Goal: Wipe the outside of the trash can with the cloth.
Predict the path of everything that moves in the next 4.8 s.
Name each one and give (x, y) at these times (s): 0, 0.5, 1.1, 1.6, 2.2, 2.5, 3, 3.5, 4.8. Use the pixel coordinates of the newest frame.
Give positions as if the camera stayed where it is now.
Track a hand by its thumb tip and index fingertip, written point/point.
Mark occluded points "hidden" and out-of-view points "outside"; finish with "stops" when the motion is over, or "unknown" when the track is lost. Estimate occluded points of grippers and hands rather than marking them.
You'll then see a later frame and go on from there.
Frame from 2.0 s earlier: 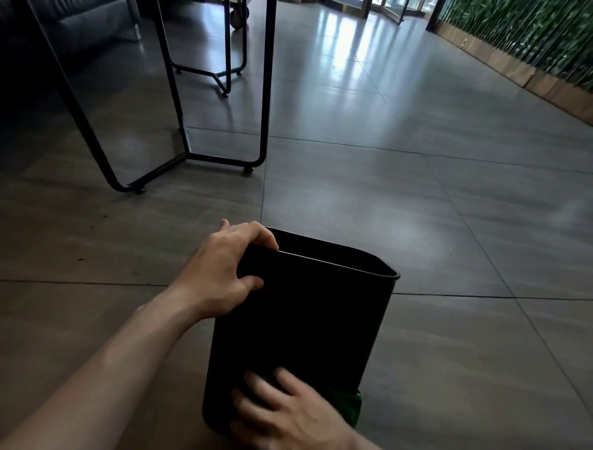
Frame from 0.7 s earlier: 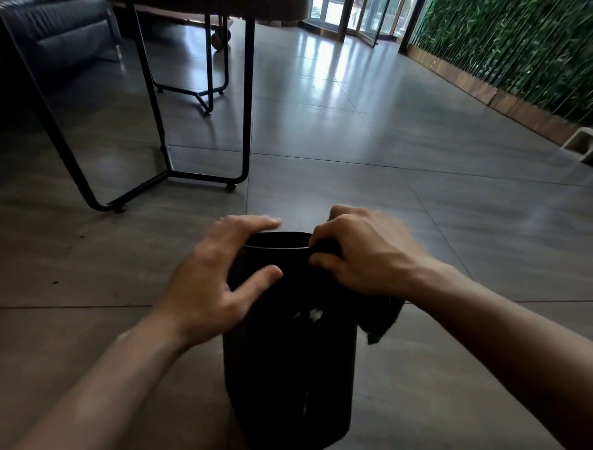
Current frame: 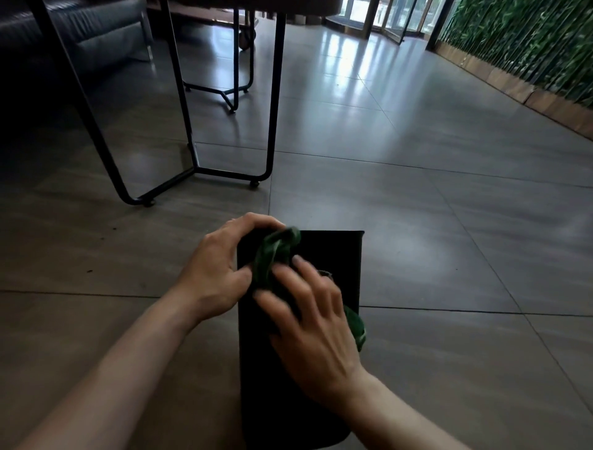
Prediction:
green cloth: (301, 283) (293, 269) (311, 301) (304, 289) (314, 371) (298, 277) (290, 275) (294, 279) (299, 279)
right hand: (264, 319)/(260, 285) (294, 285)/(286, 253) (288, 339)/(268, 323) (293, 324)/(276, 302) (256, 415)/(247, 386) (306, 282)/(293, 260) (302, 288)/(288, 265) (304, 294)/(291, 271) (298, 306)/(287, 285)

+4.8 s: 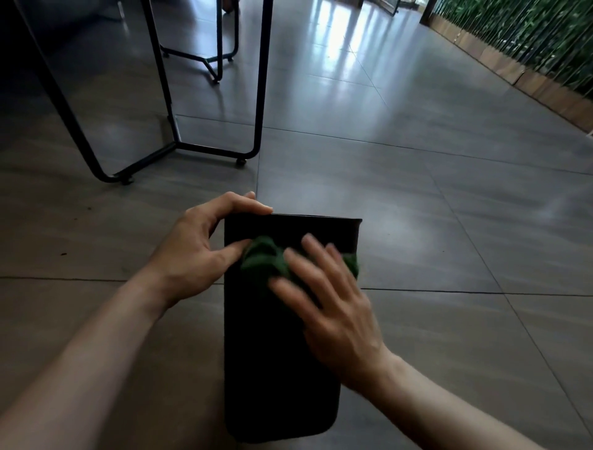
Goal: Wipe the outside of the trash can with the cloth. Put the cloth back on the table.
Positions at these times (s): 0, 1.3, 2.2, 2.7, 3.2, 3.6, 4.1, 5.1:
black trash can: (285, 325) (291, 317) (282, 326) (250, 320) (241, 294) (247, 263) (242, 261) (242, 261)
green cloth: (292, 266) (299, 287) (397, 270) (391, 287) (330, 273) (317, 303) (319, 300) (301, 230)
left hand: (254, 247)/(269, 212) (283, 254)/(276, 218) (267, 288)/(297, 248) (203, 260)/(230, 221) (218, 233)/(211, 200) (235, 246)/(205, 194) (230, 250)/(199, 199) (270, 230)/(305, 171)
right hand: (291, 294)/(280, 272) (320, 307)/(306, 287) (381, 275)/(370, 233) (349, 288)/(352, 270) (288, 258)/(297, 244) (272, 263)/(279, 248) (287, 245)/(296, 239) (308, 264)/(307, 217)

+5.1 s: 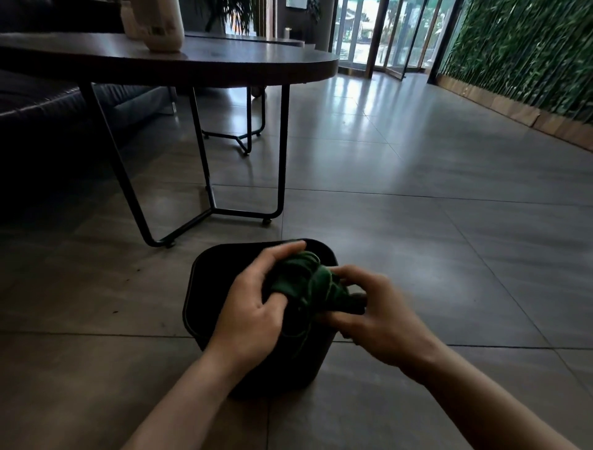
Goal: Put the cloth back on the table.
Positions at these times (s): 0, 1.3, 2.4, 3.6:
green cloth: (308, 289) outside hidden outside
left hand: (282, 290)/(307, 243) outside unknown
right hand: (316, 319)/(313, 278) outside unknown

